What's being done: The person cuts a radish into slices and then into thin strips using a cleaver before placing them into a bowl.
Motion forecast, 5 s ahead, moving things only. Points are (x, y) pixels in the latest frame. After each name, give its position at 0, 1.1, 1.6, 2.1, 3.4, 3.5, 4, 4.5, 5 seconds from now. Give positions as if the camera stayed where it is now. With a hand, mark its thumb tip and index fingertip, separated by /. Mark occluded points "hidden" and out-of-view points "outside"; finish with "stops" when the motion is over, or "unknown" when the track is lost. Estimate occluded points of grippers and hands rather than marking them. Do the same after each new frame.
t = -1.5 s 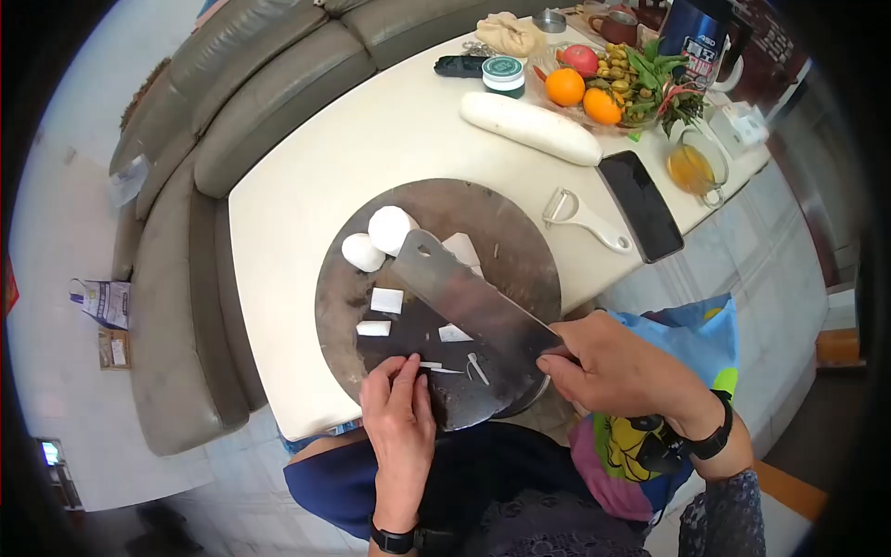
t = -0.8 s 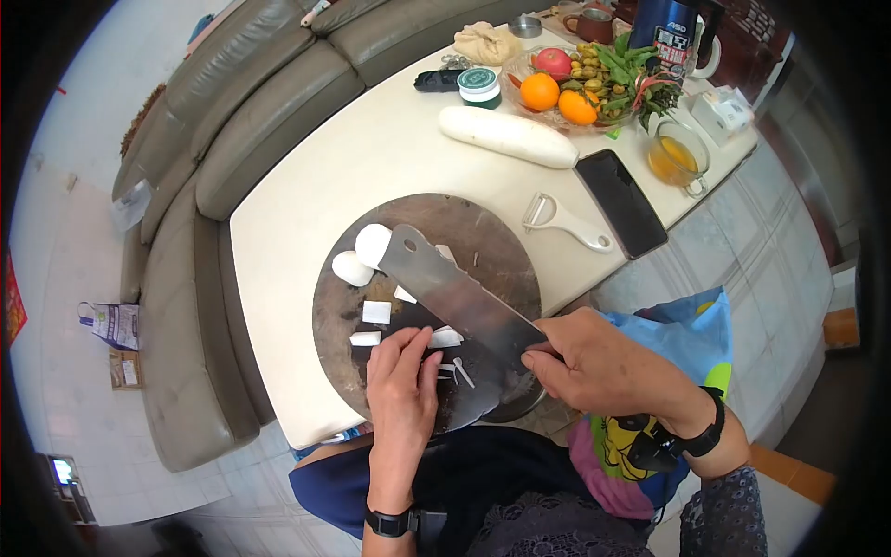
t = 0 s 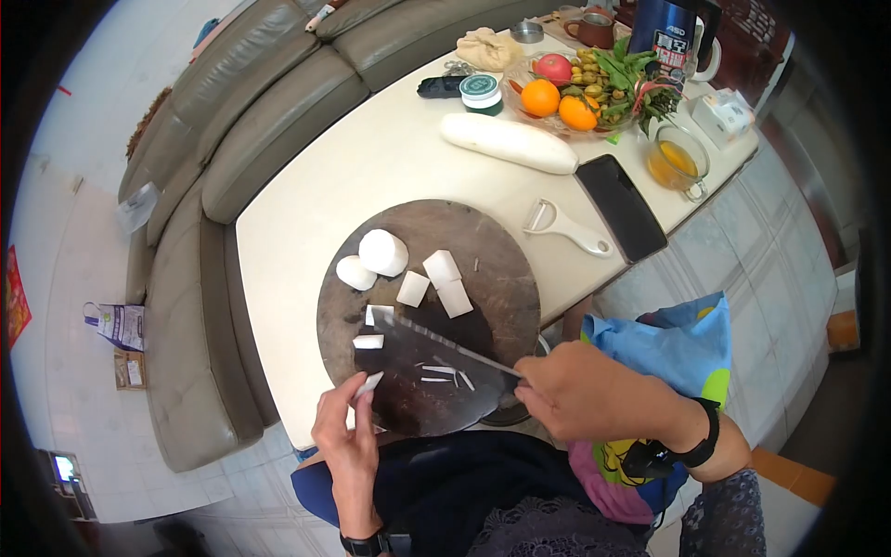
steel cleaver: (445, 354) (431, 372) (429, 401) (418, 397) stops
small stack of radish slices: (369, 386) (434, 391) hidden hidden hidden hidden hidden hidden hidden
left hand: (369, 394)/(365, 381) (418, 419)/(428, 395) (429, 422)/(433, 407) stops
right hand: (526, 394)/(541, 392) (533, 411)/(529, 398) (525, 441)/(522, 423) (504, 434)/(501, 416) (500, 441)/(498, 420) (507, 444)/(503, 425) (504, 441)/(500, 423) (496, 438)/(493, 422) (497, 439)/(493, 422)

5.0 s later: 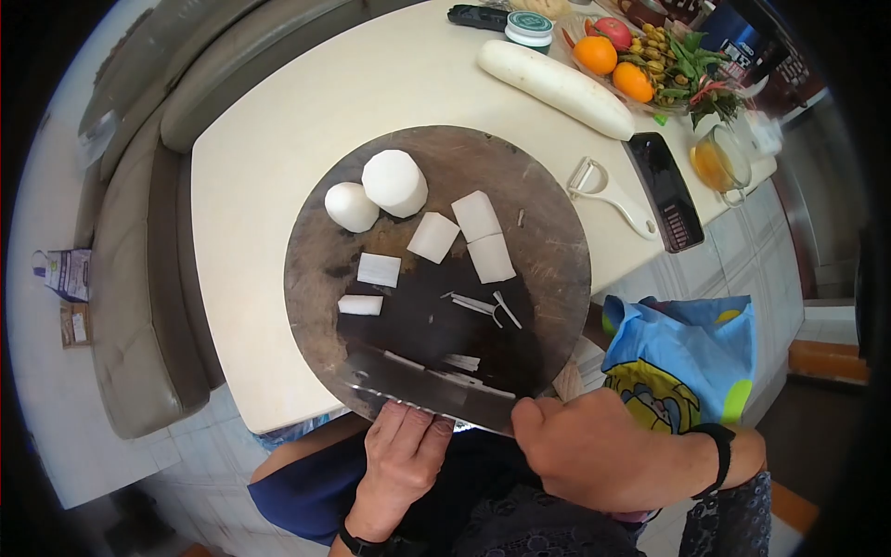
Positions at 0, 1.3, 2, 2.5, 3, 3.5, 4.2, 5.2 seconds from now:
steel cleaver: (432, 390) (457, 375) (461, 401) (439, 397) (439, 400) (445, 403) (431, 403) (445, 406)
left hand: (442, 421)/(446, 406) (398, 405)/(407, 399) (444, 421)/(457, 406) (449, 429)/(462, 408) (446, 429)/(461, 412) (449, 429)/(462, 408) (453, 428)/(460, 410) (454, 419)/(458, 408)
right hand: (544, 446)/(541, 427) (573, 441)/(572, 424) (578, 453)/(581, 431) (556, 448)/(560, 429) (551, 458)/(555, 434) (558, 454)/(559, 431) (539, 457)/(539, 433) (559, 456)/(564, 439)

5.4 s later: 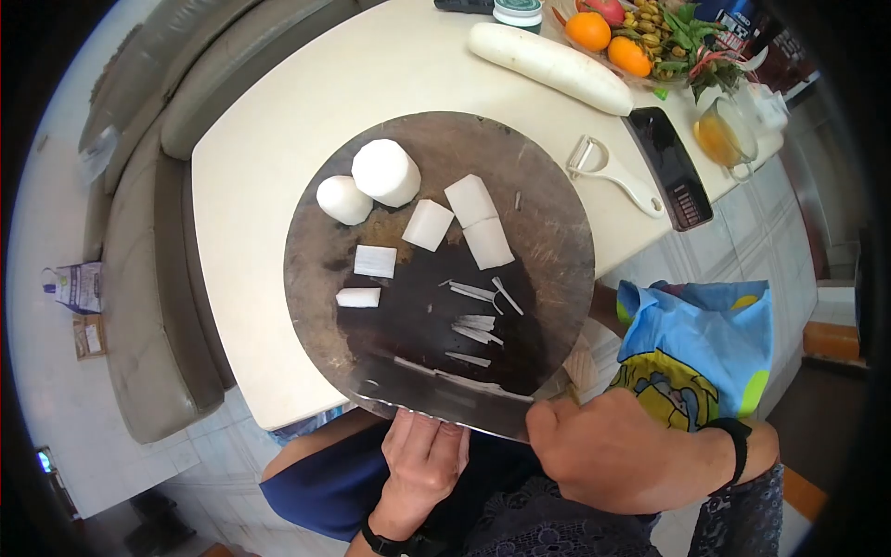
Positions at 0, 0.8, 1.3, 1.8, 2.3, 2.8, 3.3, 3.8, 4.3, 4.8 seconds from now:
steel cleaver: (445, 398) (447, 392) (441, 365) (462, 371) (589, 346) (566, 362) (533, 355) (494, 419) (504, 456) (474, 405)
bunch of thin radish strips: (476, 322) (476, 322) (476, 322) (476, 322) (476, 322) (476, 322) (453, 329) (450, 370) (463, 392) (448, 395)
left hand: (455, 417)/(462, 399) (456, 415)/(460, 403) (452, 403)/(454, 387) (377, 372)/(414, 333) (361, 363)/(372, 334) (379, 378)/(369, 343) (354, 430)/(353, 398) (453, 405)/(475, 386) (440, 394)/(474, 370) (419, 399)/(434, 390)
right hand: (559, 453)/(563, 435) (562, 456)/(562, 430) (540, 425)/(550, 410) (551, 428)/(567, 443) (624, 427)/(625, 434) (632, 430)/(639, 419) (606, 414)/(613, 405) (590, 462)/(597, 445) (604, 489)/(607, 484) (564, 443)/(578, 433)

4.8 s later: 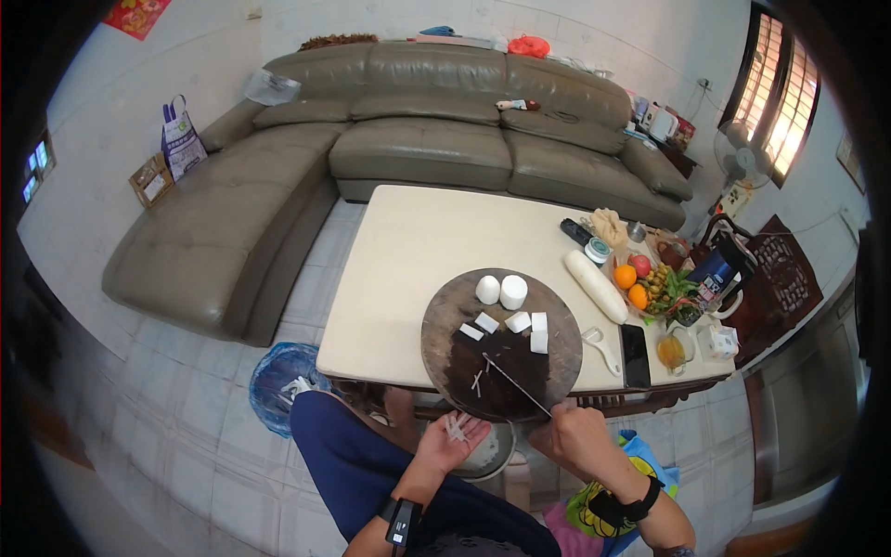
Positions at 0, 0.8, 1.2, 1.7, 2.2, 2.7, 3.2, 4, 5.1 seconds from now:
steel cleaver: (518, 390) (496, 466) (515, 475) (550, 473) (555, 477) (575, 472) (577, 475) (626, 303) (589, 319)
square stack of radish slices: (486, 322) (486, 322) (486, 322) (486, 322) (486, 322) (486, 322) (486, 322) (486, 325) (498, 347)
bunch of thin radish strips: (457, 429) (447, 446) (465, 459) (499, 445) (496, 445) (499, 445) (499, 445) (499, 445) hidden
left hand: (452, 411)/(466, 408) (443, 427)/(451, 424) (468, 444)/(468, 436) (505, 429)/(508, 424) (501, 430)/(501, 425) (461, 423)/(469, 431) (467, 432)/(467, 424) (497, 335)/(494, 316) (509, 352)/(513, 338)
right hand: (552, 425)/(559, 422) (527, 505)/(533, 514) (527, 513)/(526, 523) (555, 515)/(551, 525) (559, 516)/(553, 526) (574, 512)/(570, 525) (574, 513)/(571, 525) (623, 353)/(616, 366) (594, 369)/(590, 382)

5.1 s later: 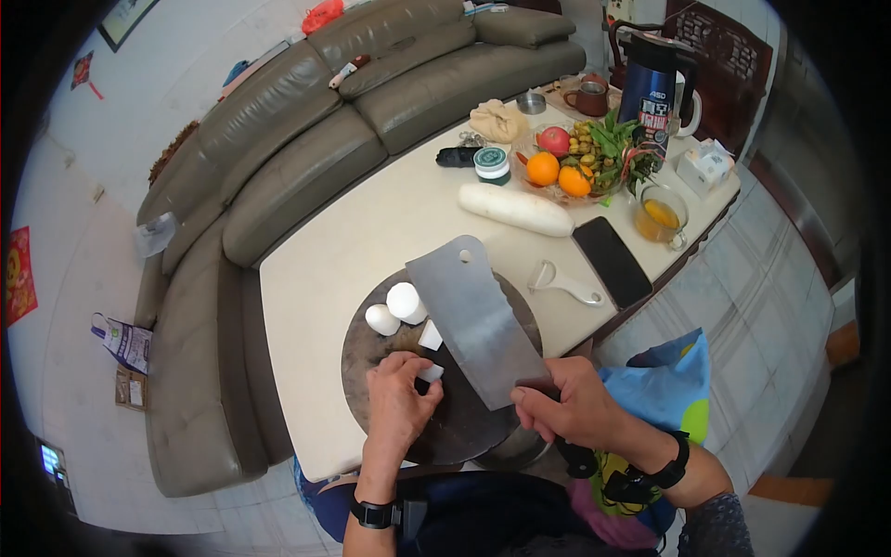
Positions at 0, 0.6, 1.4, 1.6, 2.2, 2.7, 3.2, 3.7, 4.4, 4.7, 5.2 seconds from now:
steel cleaver: (476, 322) (468, 417) (437, 408) (443, 408) (440, 413) (435, 407) (430, 409) (430, 416) (435, 403) (438, 422) (440, 425)
left hand: (435, 384)/(428, 367) (464, 435)/(465, 418) (458, 458)/(467, 434) (458, 459)/(467, 433) (459, 459)/(468, 436) (461, 456)/(468, 433) (461, 459)/(470, 435) (459, 461)/(469, 438) (460, 452)/(469, 428) (462, 459)/(470, 437) (466, 452)/(467, 439)
right hand: (516, 392)/(523, 408) (556, 450)/(554, 435) (513, 430)/(510, 413) (524, 433)/(518, 413) (521, 433)/(515, 413) (515, 429)/(514, 416) (513, 428)/(510, 417) (506, 433)/(504, 419) (516, 431)/(516, 418) (516, 441)/(513, 426) (526, 445)/(520, 429)

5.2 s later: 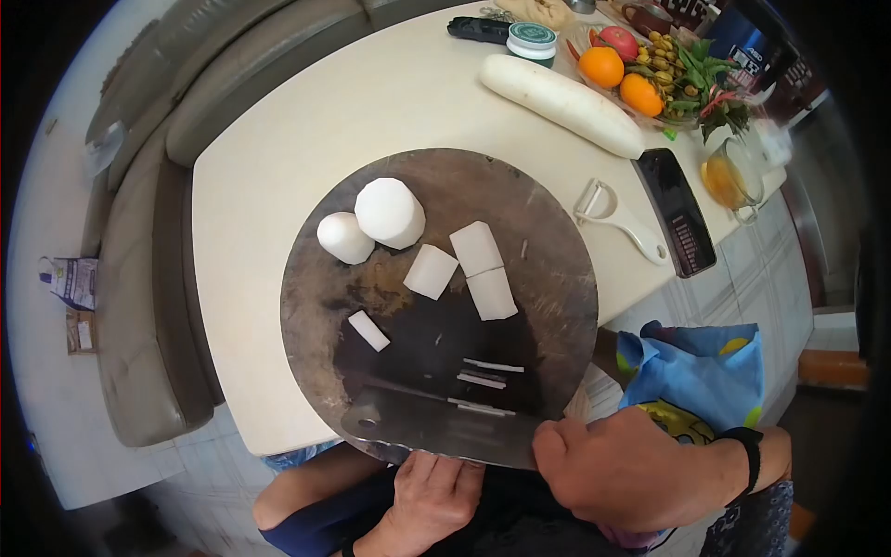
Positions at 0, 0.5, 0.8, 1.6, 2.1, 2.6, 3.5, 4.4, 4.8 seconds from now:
steel cleaver: (440, 430) (441, 429) (425, 415) (444, 423) (436, 417) (430, 424) (440, 424) (444, 424) (434, 408)
right hand: (571, 471)/(571, 453) (569, 467)/(573, 451) (554, 453)/(558, 437) (583, 461)/(588, 445) (572, 462)/(579, 444) (560, 463)/(566, 451) (577, 459)/(582, 448) (570, 463)/(580, 452) (545, 449)/(546, 434)

